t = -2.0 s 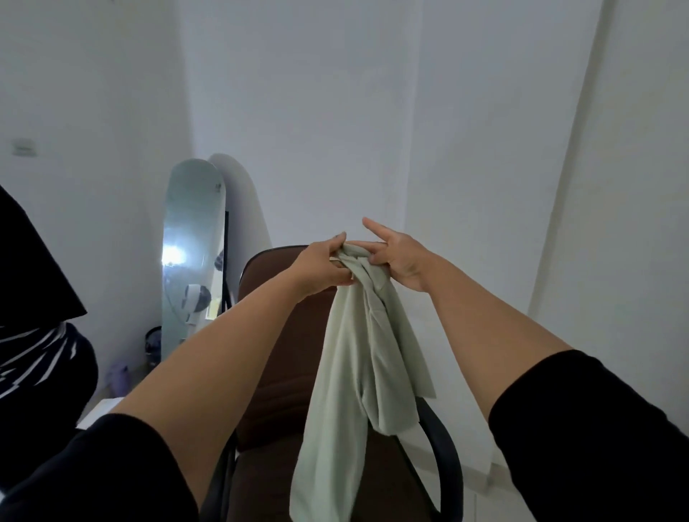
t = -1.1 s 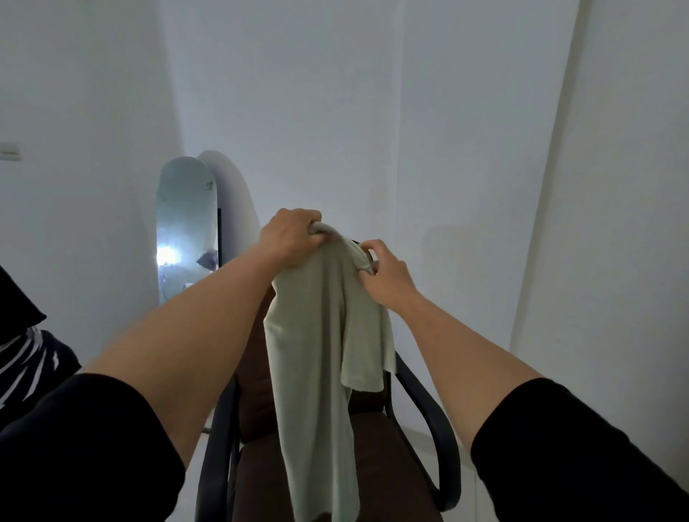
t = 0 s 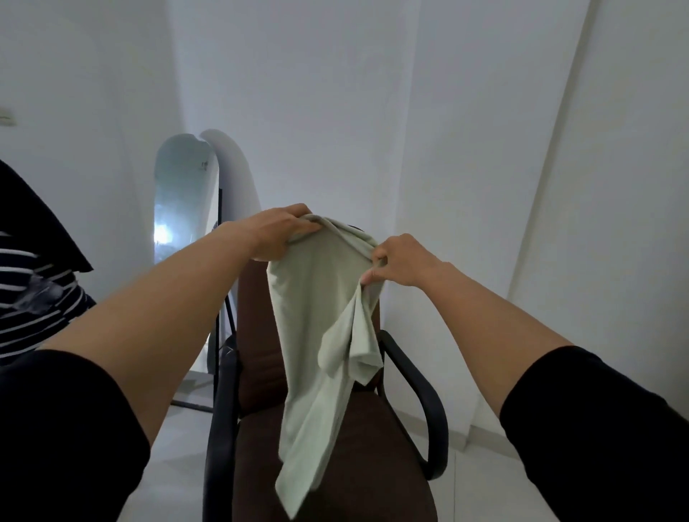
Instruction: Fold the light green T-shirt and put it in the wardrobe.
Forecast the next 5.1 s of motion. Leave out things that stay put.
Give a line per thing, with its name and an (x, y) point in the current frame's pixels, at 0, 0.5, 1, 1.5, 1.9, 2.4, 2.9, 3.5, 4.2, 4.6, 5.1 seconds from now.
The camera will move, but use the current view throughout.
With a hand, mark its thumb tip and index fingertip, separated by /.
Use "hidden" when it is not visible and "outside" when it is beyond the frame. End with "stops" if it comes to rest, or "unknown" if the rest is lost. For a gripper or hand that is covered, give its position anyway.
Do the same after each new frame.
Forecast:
light green T-shirt: (321, 344) (339, 390) (343, 408) (384, 451) (360, 435) (343, 418) (349, 487) (347, 491) (340, 437) (348, 473) (349, 484)
left hand: (281, 237)/(323, 225) (283, 259)/(327, 243) (281, 256)/(338, 234) (284, 318)/(347, 289) (297, 336)/(337, 313) (307, 352)/(325, 337) outside/(354, 519) (319, 435)/(319, 422) (314, 389)/(310, 386) (333, 513)/(326, 504) (351, 481)/(319, 457)
right hand: (364, 277)/(387, 275) (375, 301)/(374, 294) (417, 298)/(401, 315) (435, 328)/(400, 326) (391, 340)/(372, 338) (357, 362)/(353, 357) (394, 488)/(379, 496) (360, 436)/(359, 421) (362, 382)/(354, 381) (387, 490)/(382, 487) (356, 479)/(367, 448)

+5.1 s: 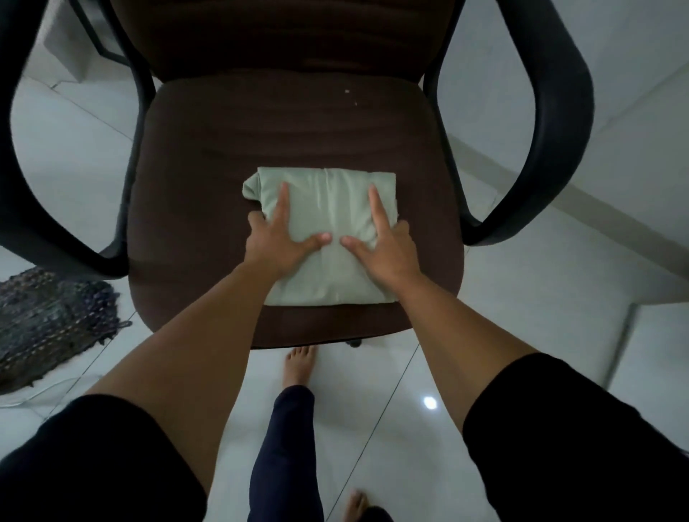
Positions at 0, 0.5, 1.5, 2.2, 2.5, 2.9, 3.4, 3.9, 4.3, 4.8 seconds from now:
light green T-shirt: (328, 235) (361, 196) hidden hidden hidden hidden hidden outside outside hidden
left hand: (330, 232)/(281, 182) (355, 184)/(284, 86) unknown
right hand: (341, 232)/(375, 184) (404, 175)/(443, 118) unknown

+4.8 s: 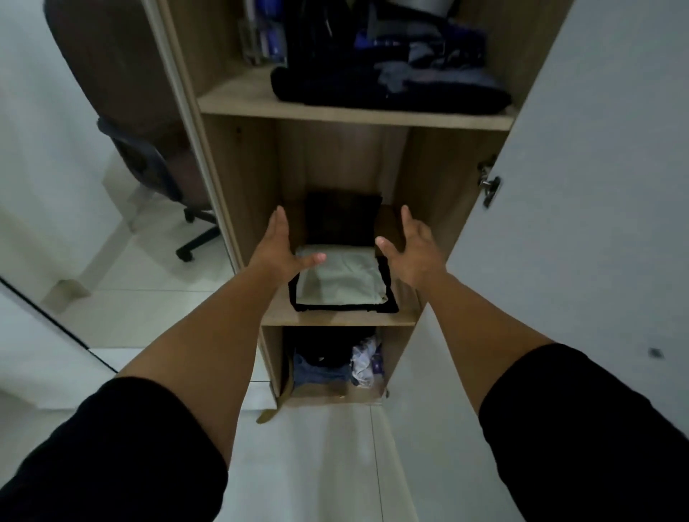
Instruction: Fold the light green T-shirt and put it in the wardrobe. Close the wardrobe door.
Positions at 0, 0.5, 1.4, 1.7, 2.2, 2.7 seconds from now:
white wardrobe door: (587, 226) (587, 226) (587, 226) (587, 226) outside (548, 125)
left hand: (323, 253)/(278, 204) (244, 326)/(164, 178) unknown
right hand: (380, 234)/(407, 204) (393, 273)/(468, 191) unknown

